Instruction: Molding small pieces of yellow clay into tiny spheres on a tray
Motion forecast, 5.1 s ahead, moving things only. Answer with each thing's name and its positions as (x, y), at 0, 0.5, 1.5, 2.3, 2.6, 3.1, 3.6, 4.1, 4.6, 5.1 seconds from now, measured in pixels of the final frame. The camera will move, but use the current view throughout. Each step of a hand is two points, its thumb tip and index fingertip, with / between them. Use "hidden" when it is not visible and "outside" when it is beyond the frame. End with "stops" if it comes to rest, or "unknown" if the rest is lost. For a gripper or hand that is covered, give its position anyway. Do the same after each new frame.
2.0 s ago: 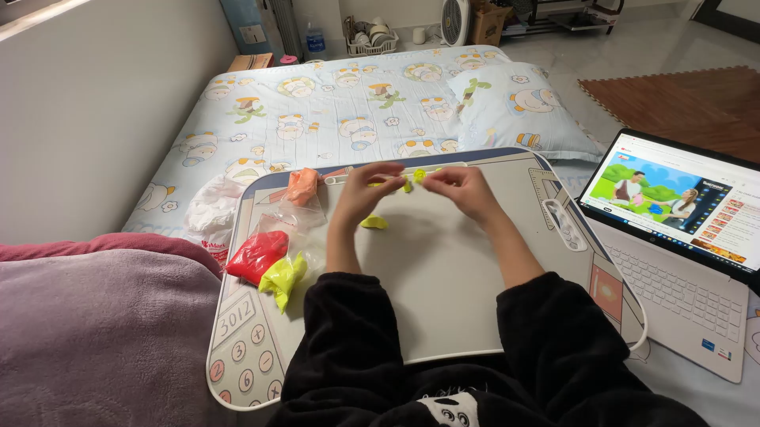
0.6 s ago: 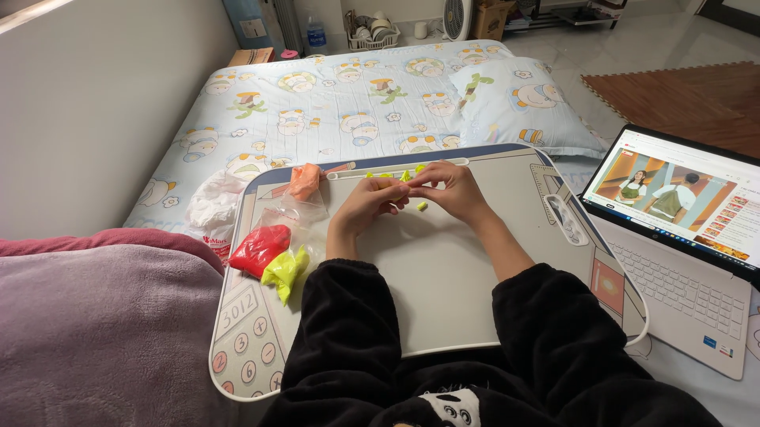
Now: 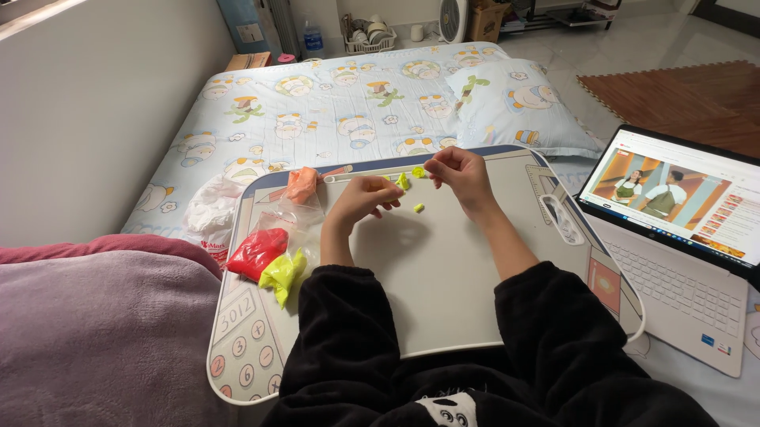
left hand: (398, 191)/(397, 197) (396, 224)/(389, 211) (398, 163)/(409, 170) (401, 167)/(405, 176) (402, 168)/(404, 180) (378, 214)/(375, 210) (380, 215)/(376, 212) (383, 153)/(389, 160) (332, 157)/(373, 132) (330, 159)/(374, 134)
right hand: (428, 162)/(431, 165) (419, 176)/(422, 172) (411, 172)/(408, 159) (408, 177)/(409, 168) (409, 179)/(412, 172) (437, 152)/(435, 154) (434, 155)/(429, 151) (409, 172)/(404, 168) (387, 190)/(383, 185) (383, 193)/(375, 177)

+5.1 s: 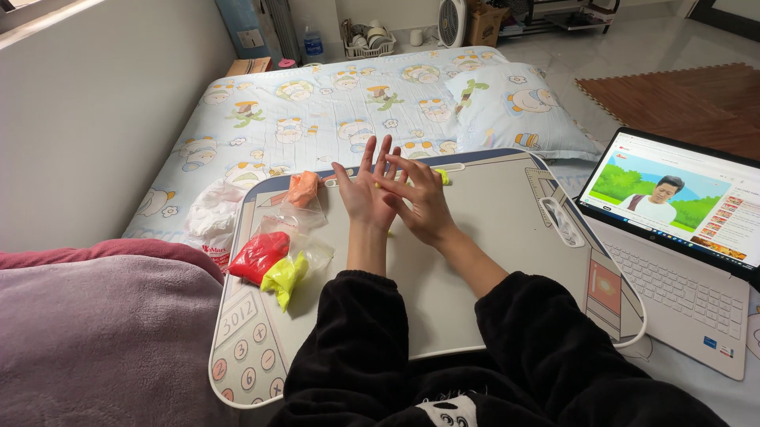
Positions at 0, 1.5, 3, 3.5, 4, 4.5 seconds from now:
tiny yellow clay piece: (378, 185) (388, 191) (419, 171) (419, 173) (421, 173) (423, 164)
left hand: (330, 163)/(374, 139) (343, 156)/(391, 140) (419, 180)/(416, 165) (417, 176)/(417, 175) (426, 189)/(421, 180) (422, 169)/(422, 164)
right hand: (383, 197)/(375, 181) (392, 198)/(388, 188) (428, 170)/(424, 168) (427, 172)/(423, 161) (426, 171)/(425, 171) (432, 163)/(424, 159)

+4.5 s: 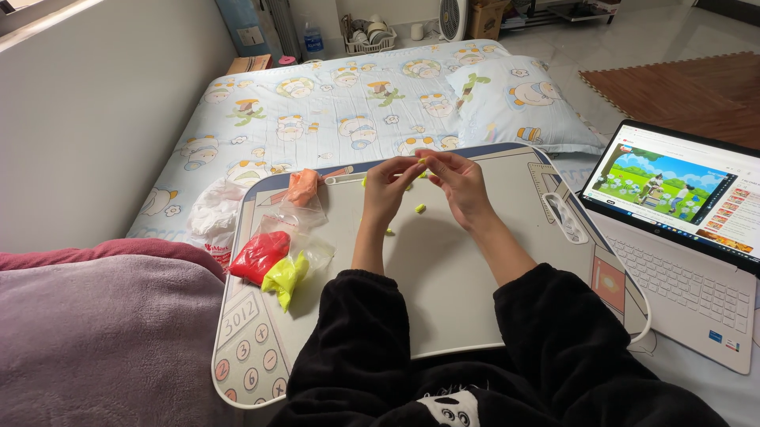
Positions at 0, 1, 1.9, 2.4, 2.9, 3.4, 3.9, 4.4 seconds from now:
left hand: (422, 165)/(422, 160) (423, 173)/(422, 169) (419, 178)/(417, 179) (424, 177)/(420, 172) (427, 184)/(422, 183) (422, 181)/(417, 180) stops
right hand: (432, 159)/(424, 155) (428, 163)/(425, 160) (433, 163)/(424, 162) (431, 166)/(428, 165) (425, 173)/(424, 173) stops

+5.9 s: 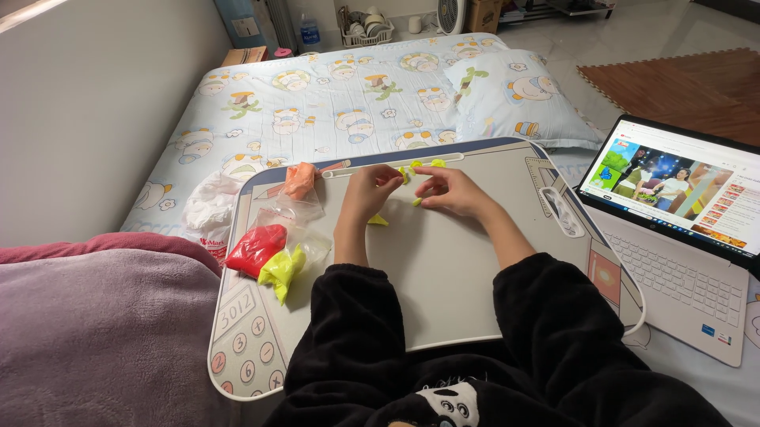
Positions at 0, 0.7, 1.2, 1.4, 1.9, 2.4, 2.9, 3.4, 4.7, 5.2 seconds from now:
small yellow clay bud: (417, 202) (426, 157) (423, 155) (421, 154) (413, 148) (372, 143) (374, 143) (379, 145) (390, 149) (399, 155)
tiny yellow clay piece: (401, 173) hidden hidden hidden hidden (427, 177) (436, 179) (444, 182) (441, 172) (432, 162)
left hand: (401, 179)/(399, 177) (423, 164)/(426, 152) (420, 162)/(422, 155) (420, 161)/(422, 154) (409, 158)/(412, 149) (373, 153)/(372, 142) (375, 152)/(375, 143) (380, 153)/(381, 145) (390, 158)/(388, 152) (398, 162)/(399, 155)
right hand: (425, 205)/(413, 172) (435, 160)/(436, 129) (428, 160)/(429, 133) (426, 161)/(425, 135) (437, 153)/(433, 145) (432, 188)/(431, 177) (439, 184)/(436, 174) (450, 182)/(454, 173) (444, 170)/(446, 164) (437, 164)/(437, 157)

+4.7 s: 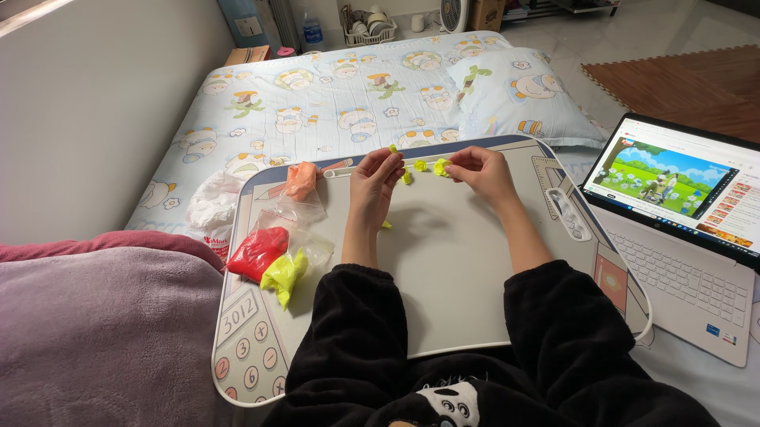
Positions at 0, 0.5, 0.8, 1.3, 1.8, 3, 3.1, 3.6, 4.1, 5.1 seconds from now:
small yellow clay bud: (393, 148) (402, 154) (415, 156) (422, 160) (423, 162) (422, 164) stops
tiny yellow clay piece: (444, 171) (435, 160) (430, 159) (429, 160) hidden hidden hidden hidden hidden hidden
left hand: (393, 157)/(392, 151) (401, 161)/(402, 154) (412, 164)/(415, 158) (419, 168)/(420, 162) (421, 169)/(421, 162) (422, 171)/(423, 163) (423, 171)/(423, 164) (420, 171)/(416, 166) stops
right hand: (448, 169)/(449, 162) (440, 163)/(440, 156) (436, 161)/(436, 152) (433, 163)/(435, 154) (432, 166)/(432, 155) (432, 167)/(433, 154) (432, 167)/(433, 154) (436, 164)/(434, 152) (427, 167)/(423, 157) (428, 169)/(421, 158)

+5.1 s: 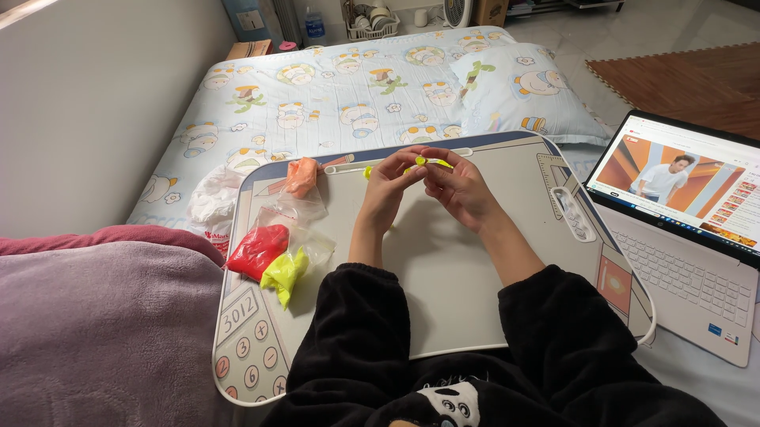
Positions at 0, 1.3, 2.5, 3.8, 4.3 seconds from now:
yellow clay lump: hidden (380, 216) hidden (372, 194) (368, 205)
small yellow clay bud: (420, 160) (424, 192) stops
left hand: (423, 170)/(421, 165) (387, 228)/(387, 204) (404, 181)/(409, 187) (388, 202)/(384, 192) (379, 216)/(379, 208)
right hand: (431, 166)/(424, 154) (431, 194)/(428, 187) (413, 189)/(411, 179) (439, 154)/(438, 153) (435, 154)/(429, 154)

